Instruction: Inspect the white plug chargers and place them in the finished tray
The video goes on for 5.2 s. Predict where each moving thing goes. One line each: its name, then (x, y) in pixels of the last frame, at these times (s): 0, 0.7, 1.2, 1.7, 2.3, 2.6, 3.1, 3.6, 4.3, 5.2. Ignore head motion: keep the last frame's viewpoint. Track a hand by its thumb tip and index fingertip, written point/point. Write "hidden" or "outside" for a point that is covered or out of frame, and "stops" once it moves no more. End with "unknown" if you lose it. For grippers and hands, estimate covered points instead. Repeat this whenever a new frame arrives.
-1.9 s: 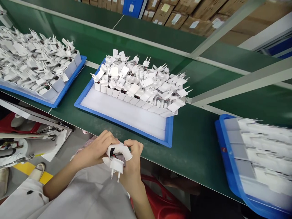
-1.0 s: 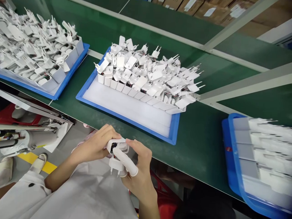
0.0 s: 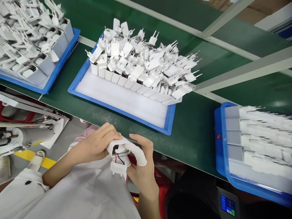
white plug charger: (118, 153) (121, 149) (116, 149) (116, 149) (120, 144) (118, 146) (116, 145) (111, 124) (115, 123) (114, 122)
left hand: (114, 142)/(122, 139) (111, 138)/(120, 137) (113, 141)/(121, 137) (112, 141)/(122, 138) (120, 144)/(123, 136) (120, 153)/(123, 143) (118, 150)/(123, 143) (113, 129)/(117, 123) (112, 118)/(117, 119) (112, 120)/(115, 119)
right hand: (125, 149)/(125, 140) (131, 144)/(125, 139) (125, 146)/(124, 140) (124, 146)/(120, 142) (120, 149)/(126, 144) (126, 152)/(128, 147) (125, 154)/(125, 144) (116, 128)/(114, 119) (120, 122)/(120, 121) (116, 125)/(116, 114)

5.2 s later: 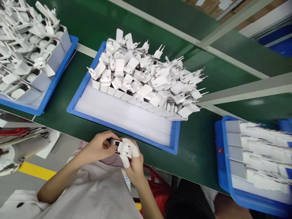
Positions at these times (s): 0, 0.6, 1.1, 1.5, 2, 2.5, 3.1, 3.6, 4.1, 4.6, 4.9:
white plug charger: (120, 147) (120, 148) (119, 148) (122, 148) (122, 148) (120, 147) (122, 148) (123, 148) (124, 148) (121, 145) (121, 160)
left hand: (117, 145)/(120, 142) (116, 138)/(122, 143) (118, 144)/(124, 140) (119, 144)/(124, 140) (119, 145)/(124, 141) (118, 146)/(118, 142) (120, 145)/(124, 141) (121, 144)/(124, 143) (122, 147)/(126, 141) (120, 147)/(122, 137) (125, 174)/(125, 149)
right hand: (122, 151)/(122, 139) (124, 151)/(121, 140) (121, 152)/(117, 138) (120, 151)/(120, 143) (121, 151)/(122, 143) (123, 149)/(123, 142) (126, 149)/(125, 143) (128, 148)/(125, 143) (129, 147)/(130, 143) (120, 150)/(123, 145) (125, 160)/(129, 159)

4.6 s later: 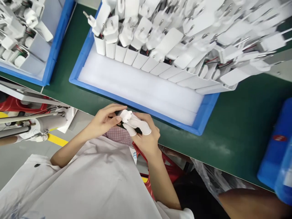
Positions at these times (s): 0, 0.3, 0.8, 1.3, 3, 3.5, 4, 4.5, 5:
white plug charger: (126, 117) (124, 131) (133, 162) (135, 170) outside (160, 189) (157, 192) (137, 168) (143, 173)
left hand: (123, 118)/(128, 110) (128, 145)/(128, 118) (136, 171)/(138, 140) (137, 183)/(137, 137) (148, 213)/(148, 206) (144, 198)/(159, 166) (144, 207)/(159, 172) (137, 181)/(146, 149) (137, 187)/(144, 157)
right hand: (125, 123)/(128, 118) (128, 131)/(134, 131) (133, 171)/(145, 167) (153, 182)/(155, 147) unknown

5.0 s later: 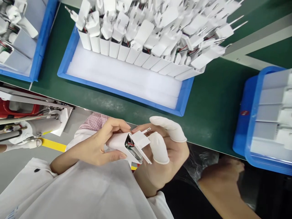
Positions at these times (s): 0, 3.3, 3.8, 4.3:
white plug charger: (130, 145) (112, 141) (115, 129) (122, 133)
left hand: (126, 160)/(129, 131) (97, 146)/(101, 116) (114, 145)/(104, 120) (118, 148)/(121, 114)

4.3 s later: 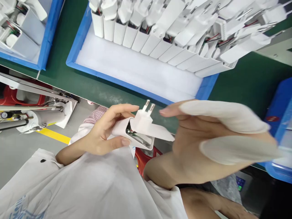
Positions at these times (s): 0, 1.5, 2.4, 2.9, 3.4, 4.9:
white plug charger: (138, 130) (144, 126) (137, 122) (129, 107) (126, 105) (116, 98)
left hand: (131, 146)/(138, 108) (137, 135)/(158, 111) (131, 136)/(139, 100) (127, 121)/(123, 100) (122, 114)/(118, 98) (113, 94)/(119, 93)

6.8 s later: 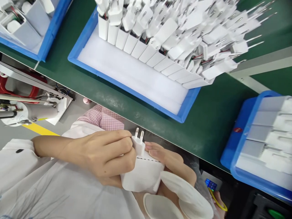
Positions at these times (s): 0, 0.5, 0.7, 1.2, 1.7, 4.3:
white plug charger: (141, 169) (146, 158) (139, 149) (137, 154) (138, 152) (133, 156)
left hand: (135, 173)/(127, 164) (141, 177)/(153, 147) (132, 163)/(140, 132) (132, 166)/(143, 138) (134, 166)/(140, 135) (134, 196)/(138, 164)

